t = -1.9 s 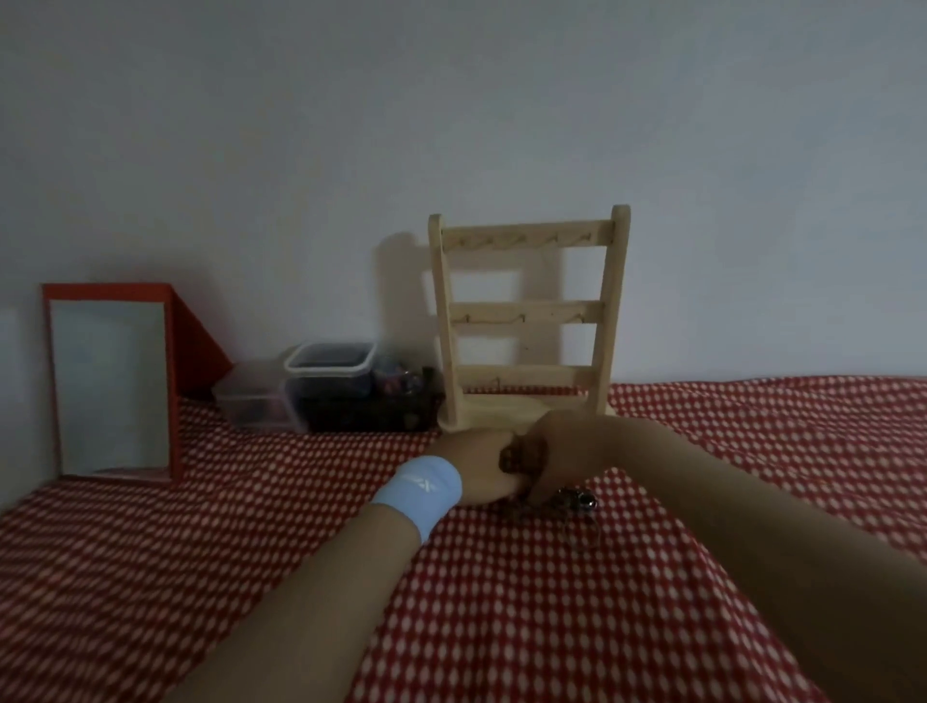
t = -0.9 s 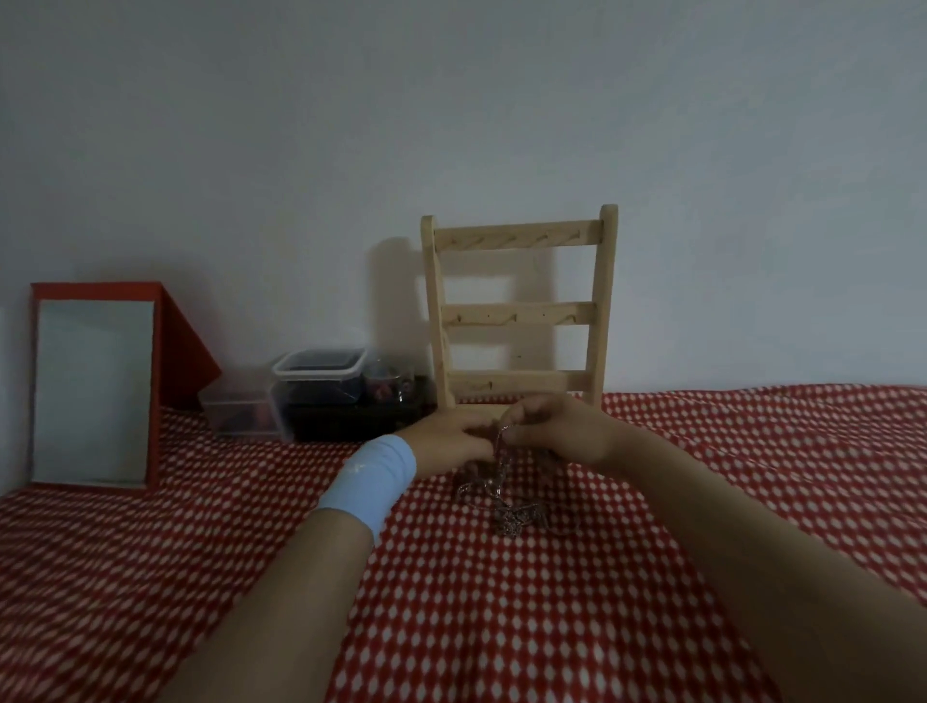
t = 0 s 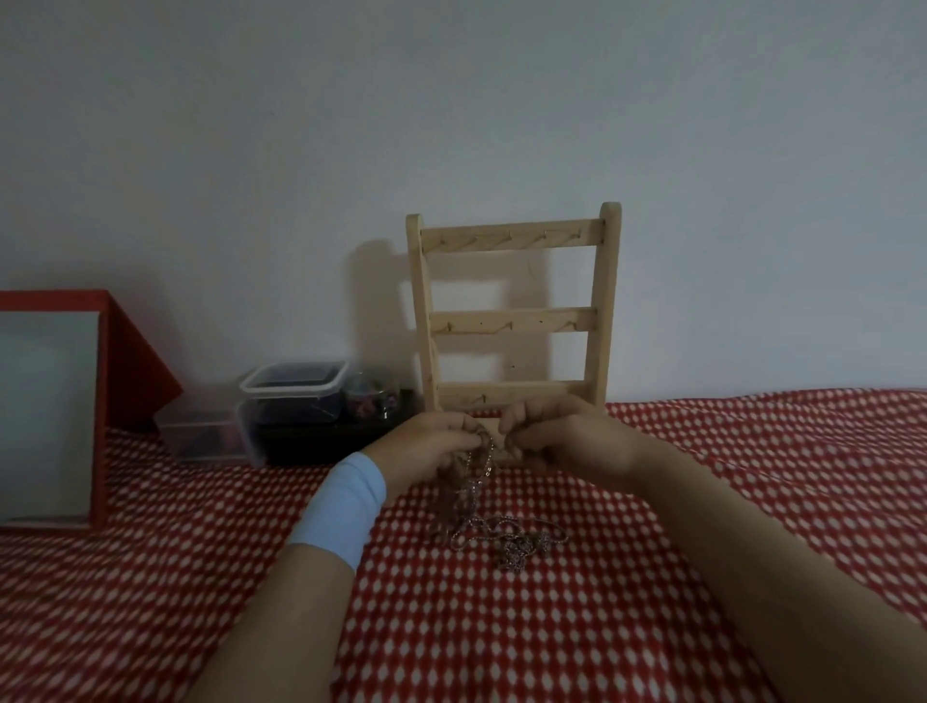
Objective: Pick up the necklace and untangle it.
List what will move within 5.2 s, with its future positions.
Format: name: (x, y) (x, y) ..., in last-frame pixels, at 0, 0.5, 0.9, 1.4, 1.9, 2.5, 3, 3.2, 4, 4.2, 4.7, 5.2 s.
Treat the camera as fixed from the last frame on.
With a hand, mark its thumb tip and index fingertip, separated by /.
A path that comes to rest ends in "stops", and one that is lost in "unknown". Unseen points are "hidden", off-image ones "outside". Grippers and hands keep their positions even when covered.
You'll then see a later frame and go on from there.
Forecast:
silver chain necklace with leaf pendant: (463, 493) (461, 487) (459, 489) (460, 501) (501, 486) (499, 485) (530, 470) (549, 476) (530, 484) (510, 491) (439, 502) (443, 510)
left hand: (479, 440)/(494, 448) (484, 421)/(494, 428) (487, 431)/(494, 437) (490, 412)/(489, 437) (500, 423)/(514, 400) (488, 403)/(493, 405) (486, 382)/(499, 411) (483, 440)/(453, 434) (486, 420)/(481, 442) (496, 427)/(495, 438) (430, 436)/(422, 433) (459, 529)/(470, 499)
right hand: (517, 445)/(501, 441) (510, 426)/(501, 438) (498, 409)/(505, 422) (491, 430)/(497, 430) (510, 415)/(518, 434) (506, 404)/(497, 424) (505, 406)/(502, 436) (509, 410)/(502, 436) (504, 415)/(495, 414) (507, 428)/(488, 428) (484, 485)/(482, 492) (501, 496)/(494, 498)

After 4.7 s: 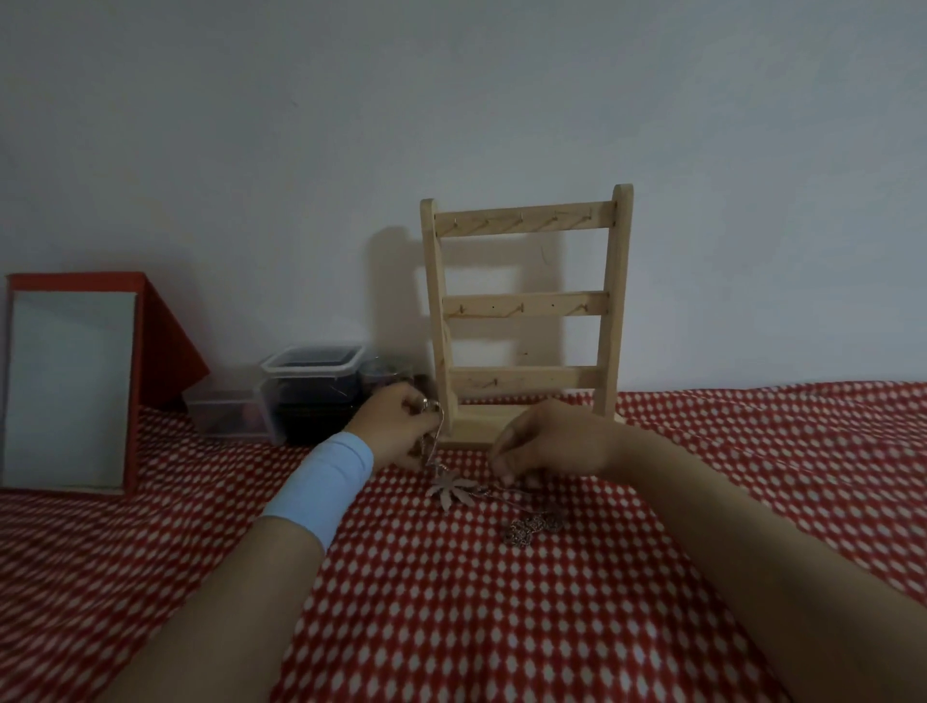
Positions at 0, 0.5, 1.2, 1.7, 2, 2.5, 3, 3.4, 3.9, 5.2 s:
silver chain necklace with leaf pendant: (448, 478) (449, 484) (369, 466) stops
thin rose-gold chain necklace: (526, 529) (526, 529) (529, 526) (511, 464) (502, 456) (489, 451) (489, 456) (490, 459) (482, 460) (487, 444)
left hand: (441, 417)/(434, 414) (466, 505)/(478, 478) (530, 474)/(507, 494) (499, 423)/(512, 422) (492, 417)/(497, 414) (485, 419)/(456, 392) (495, 428)/(492, 415) (486, 421)/(497, 436) (488, 448)/(504, 458) (485, 427)/(508, 424)
right hand: (492, 463)/(490, 470) (510, 476)/(502, 478) (529, 499)/(528, 498) (509, 412)/(504, 423) (502, 432)/(493, 435) (500, 417)/(499, 421) (500, 415)/(499, 425) (494, 417)/(505, 447) (525, 387)/(555, 404) (525, 413)/(522, 391)

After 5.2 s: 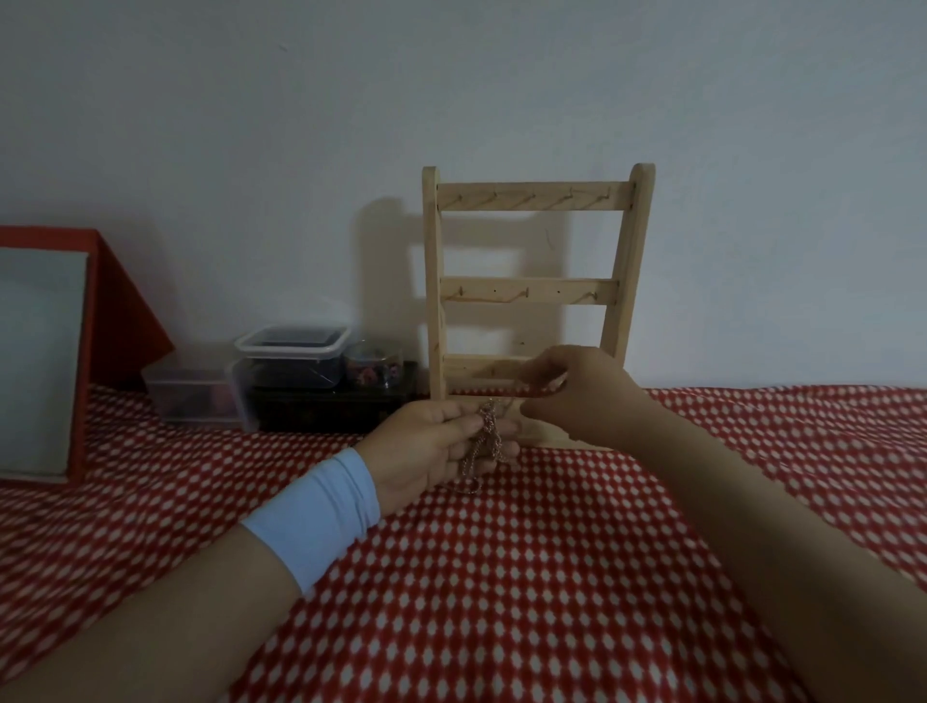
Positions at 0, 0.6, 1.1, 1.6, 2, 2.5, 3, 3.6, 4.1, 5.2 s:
thin rose-gold chain necklace: (485, 438) (485, 440) (499, 442) (495, 441) (483, 439) (482, 418) (472, 416) (499, 425) (477, 423) (483, 417)
left hand: (484, 419)/(509, 417) (486, 410)/(500, 413) (490, 413)/(495, 404) (493, 414)/(496, 400) (484, 393)/(498, 412) (474, 396)/(496, 394) (479, 382)/(488, 395) (481, 387)/(504, 395) (462, 378)/(492, 407) (465, 374)/(488, 383)
right hand: (525, 406)/(522, 382) (495, 408)/(496, 423) (491, 395)/(492, 411) (495, 402)/(493, 398) (495, 419)/(490, 423) (501, 380)/(494, 394) (499, 398)/(478, 392) (497, 377)/(486, 400) (495, 413)/(491, 416) (504, 374)/(478, 398)

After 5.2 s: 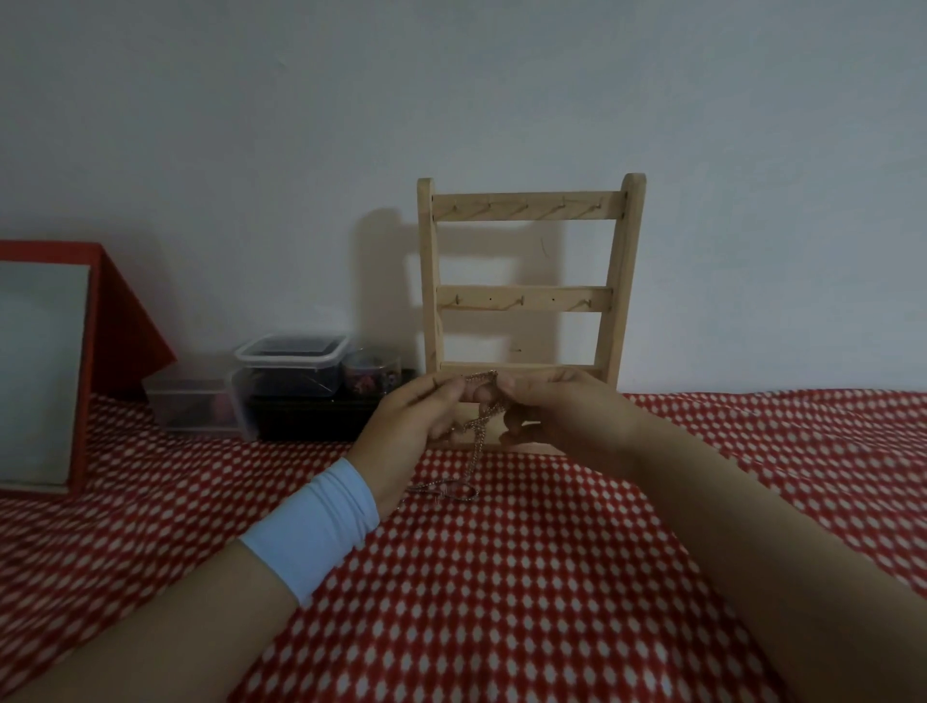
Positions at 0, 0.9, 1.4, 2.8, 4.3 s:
thin rose-gold chain necklace: (479, 425) (494, 463) (503, 422) (472, 454) (475, 442)
left hand: (461, 382)/(483, 391) (465, 381)/(484, 410) (457, 398)/(469, 425) (472, 401)/(495, 432) (461, 387)/(486, 394)
right hand: (499, 382)/(474, 405) (486, 405)/(494, 431) (515, 361)/(512, 391) (486, 416)/(478, 410) (494, 453)/(484, 462)

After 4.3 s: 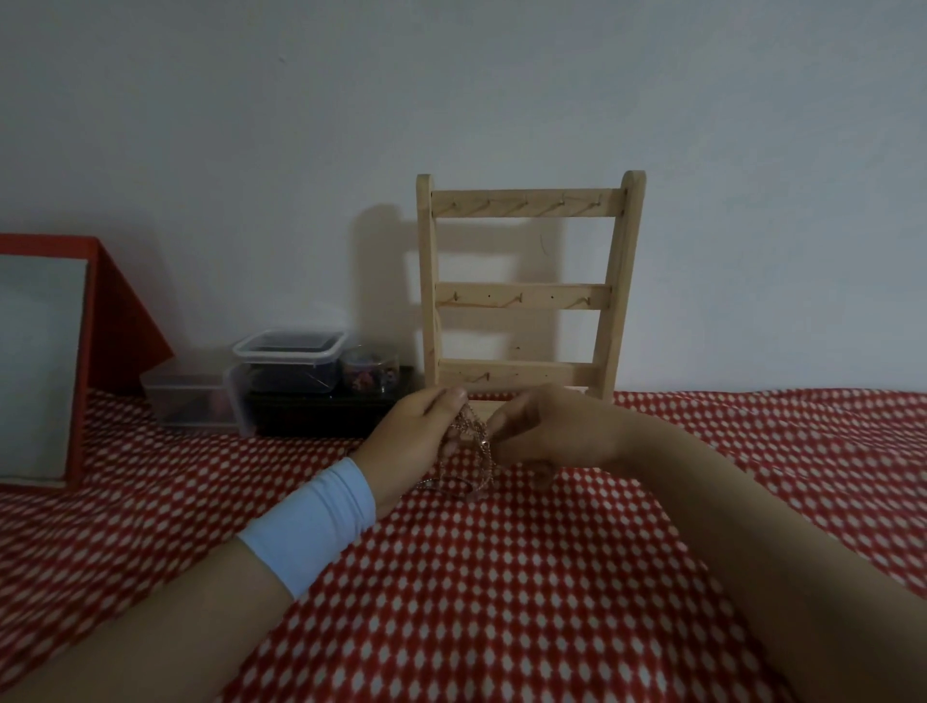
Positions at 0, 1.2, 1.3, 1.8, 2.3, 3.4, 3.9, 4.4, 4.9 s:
thin rose-gold chain necklace: (472, 439) (520, 413) (513, 416) (477, 433) (477, 432) (483, 441) (480, 413) (463, 423) (446, 409)
left hand: (459, 383)/(484, 391) (508, 465)/(510, 436) (517, 456)/(526, 433) (470, 427)/(491, 425) (470, 423)/(483, 405) (477, 407)/(482, 427) (462, 419)/(489, 427) (433, 435)/(436, 434) (440, 380)/(452, 389)
right hand: (491, 450)/(482, 459) (538, 414)/(495, 361) (529, 410)/(488, 366) (561, 346)/(585, 370) (498, 427)/(481, 398) (486, 421)/(487, 441) (521, 358)/(523, 376) (571, 366)/(574, 367) (533, 370)/(513, 374)

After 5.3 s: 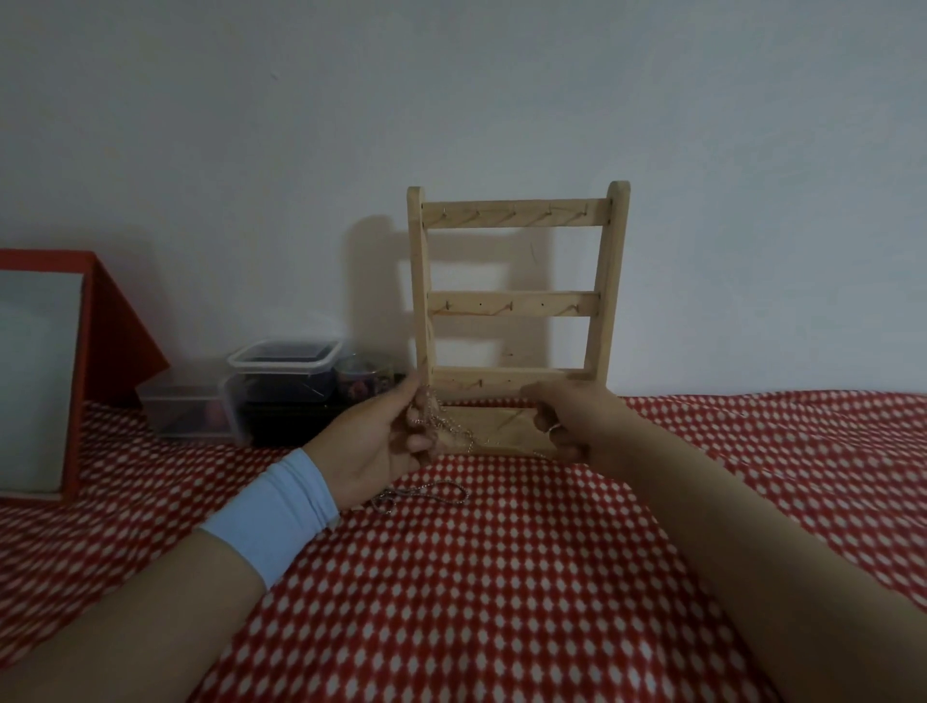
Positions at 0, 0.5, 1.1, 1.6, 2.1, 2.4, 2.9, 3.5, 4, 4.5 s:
thin rose-gold chain necklace: (449, 423) (466, 435) (472, 427) (501, 424) (477, 415) (478, 407) (477, 409) (502, 411) (526, 390) (527, 423)
left hand: (421, 370)/(425, 401) (435, 381)/(439, 392) (452, 418)/(451, 394) (487, 437)/(502, 426) (462, 389)/(474, 399) (461, 381)/(476, 392) (468, 399)/(477, 412) (449, 399)/(451, 427) (430, 381)/(444, 406) (456, 471)/(448, 480)
right hand: (525, 389)/(528, 410) (524, 457)/(545, 439) (505, 384)/(493, 401) (528, 357)/(509, 345) (506, 426)/(509, 407) (471, 399)/(483, 420) (491, 405)/(485, 438) (527, 386)/(516, 395) (551, 369)/(545, 378) (529, 370)/(521, 405)

